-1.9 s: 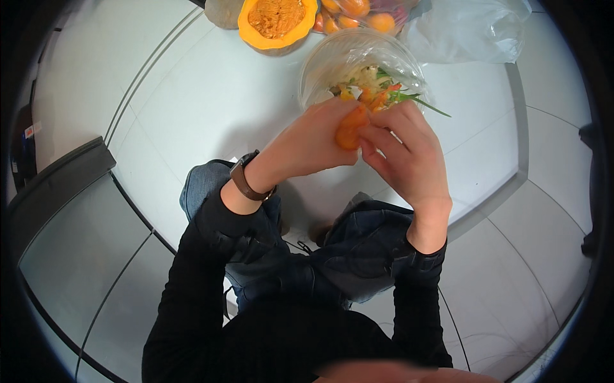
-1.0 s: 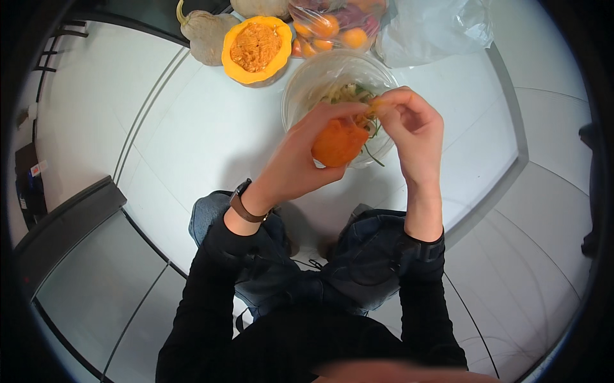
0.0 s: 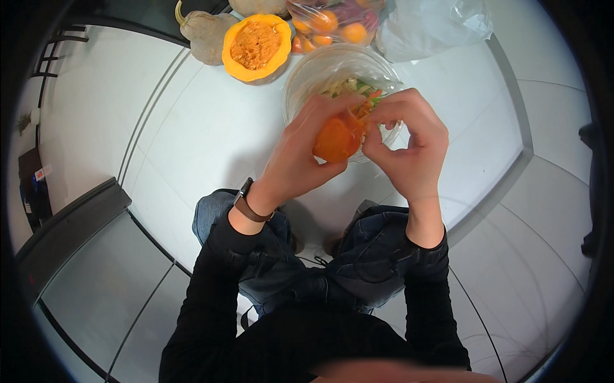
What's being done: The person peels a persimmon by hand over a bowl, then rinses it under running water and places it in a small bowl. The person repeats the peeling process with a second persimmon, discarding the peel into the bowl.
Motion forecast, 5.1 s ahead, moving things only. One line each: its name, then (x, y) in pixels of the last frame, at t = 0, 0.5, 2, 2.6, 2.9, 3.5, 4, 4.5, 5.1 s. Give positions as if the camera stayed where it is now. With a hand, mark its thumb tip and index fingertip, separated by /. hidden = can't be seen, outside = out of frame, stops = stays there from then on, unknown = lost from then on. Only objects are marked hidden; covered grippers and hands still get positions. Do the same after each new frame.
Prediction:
peeled orange persimmon: (339, 137) (335, 136) (321, 126) (311, 116) (303, 128) hidden hidden hidden hidden
left hand: (343, 152)/(357, 101) (345, 152)/(352, 108) (344, 151)/(332, 87) (287, 96)/(318, 90) (272, 97)/(311, 95) unknown
right hand: (375, 131)/(374, 121) (394, 126)/(388, 117) (390, 117)/(381, 101) (352, 123)/(352, 106) (378, 109)/(362, 108) unknown

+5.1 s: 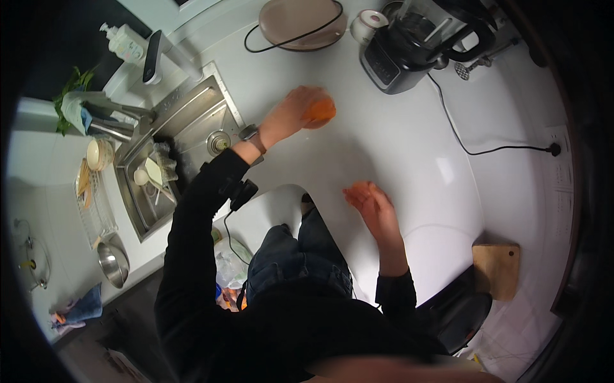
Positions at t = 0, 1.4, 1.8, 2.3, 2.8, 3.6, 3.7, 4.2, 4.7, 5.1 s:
left hand: (316, 116)/(321, 92) (260, 324)/(261, 320) (273, 308)/(278, 302) (268, 313)/(278, 307) (228, 327)/(232, 324) (172, 163)/(184, 146) (175, 157)/(187, 141) (186, 140)/(198, 124) (201, 137)/(214, 131) (198, 141)/(204, 131)
right hand: (372, 185)/(355, 185) (243, 310)/(251, 312) (271, 299)/(275, 294) (267, 299)/(271, 301) (214, 281)/(226, 289) (155, 107)/(165, 108) (159, 107)/(167, 112) (170, 115)/(173, 113) (202, 142)/(205, 138) (205, 137)/(205, 135)

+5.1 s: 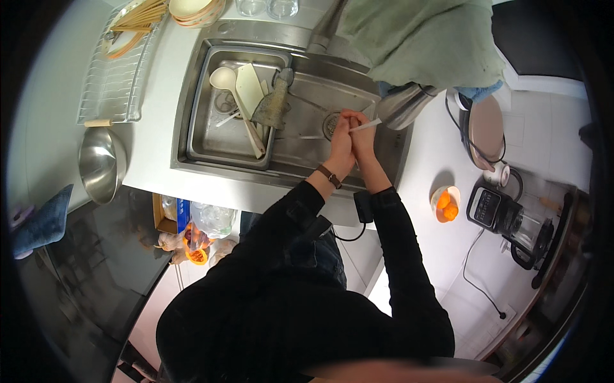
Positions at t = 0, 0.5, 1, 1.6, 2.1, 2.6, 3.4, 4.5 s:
metal faucet lever: (328, 59) (328, 59) (328, 59) hidden hidden hidden (315, 45) (295, 98)
left hand: (337, 116)/(348, 111) (349, 126)/(350, 124) (348, 128)/(354, 128) (329, 121)/(340, 120) (334, 115)/(346, 120) (310, 70)/(316, 77) (328, 54)/(324, 64) (292, 181)/(283, 165)
right hand: (345, 118)/(342, 112) (351, 127)/(351, 126) (343, 128)/(337, 128) (335, 127)/(335, 130) (346, 121)/(344, 123) (319, 103)/(315, 107) (318, 104)/(312, 108) (355, 124)/(364, 124)

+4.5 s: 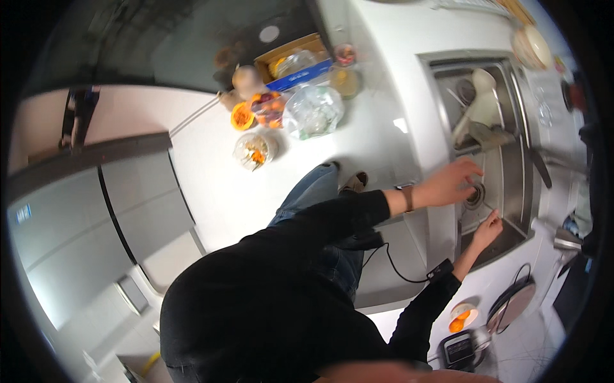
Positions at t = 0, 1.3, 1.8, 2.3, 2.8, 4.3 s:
orange persimmon with dark stem: hidden (264, 109) (268, 108) (267, 109) (270, 109) (231, 157)
clear plastic bag of produce: (269, 109) (268, 109) (268, 110) (265, 112) (268, 112) (265, 123)
left hand: (466, 189)/(476, 175) (256, 122)/(260, 116) (255, 117)/(255, 112) (257, 114)/(256, 105) (260, 115)/(263, 108) (242, 163)/(240, 151)
right hand: (493, 210)/(491, 215) (272, 127)/(270, 124) (268, 113)/(275, 101) (267, 112)/(273, 103) (272, 111)/(276, 104) (242, 160)/(241, 158)

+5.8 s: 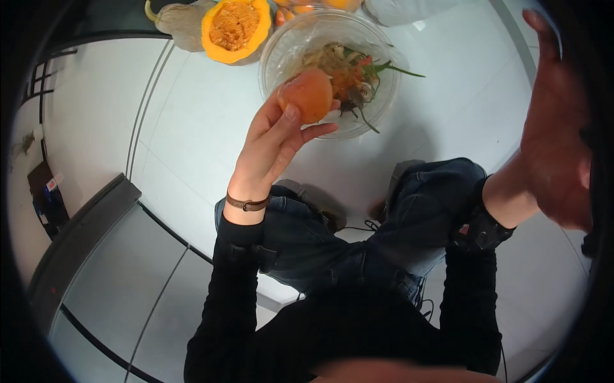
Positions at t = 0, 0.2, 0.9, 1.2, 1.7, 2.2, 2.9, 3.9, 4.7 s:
orange persimmon with dark stem: (307, 95) (308, 99) (327, 95) (328, 99) (329, 101) (335, 104) (305, 94) (309, 88) (293, 84)
left hand: (290, 103)/(305, 74) (301, 106)/(307, 76) (351, 116)/(315, 69) (347, 115)/(324, 73) (349, 116)/(328, 73) (356, 142)/(333, 78) (324, 134)/(280, 61) (337, 119)/(290, 55) (316, 117)/(273, 51)

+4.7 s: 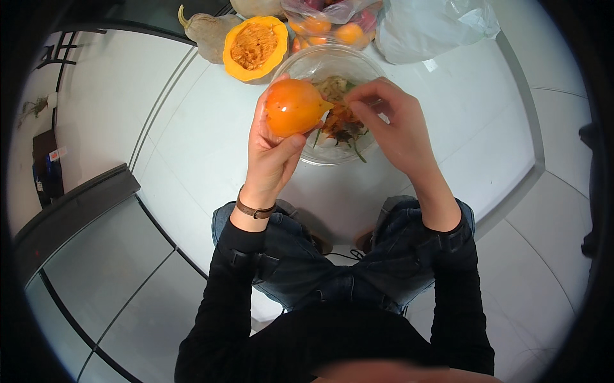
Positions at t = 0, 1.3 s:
right hand: (350, 104)/(349, 96) (374, 102)/(363, 87)

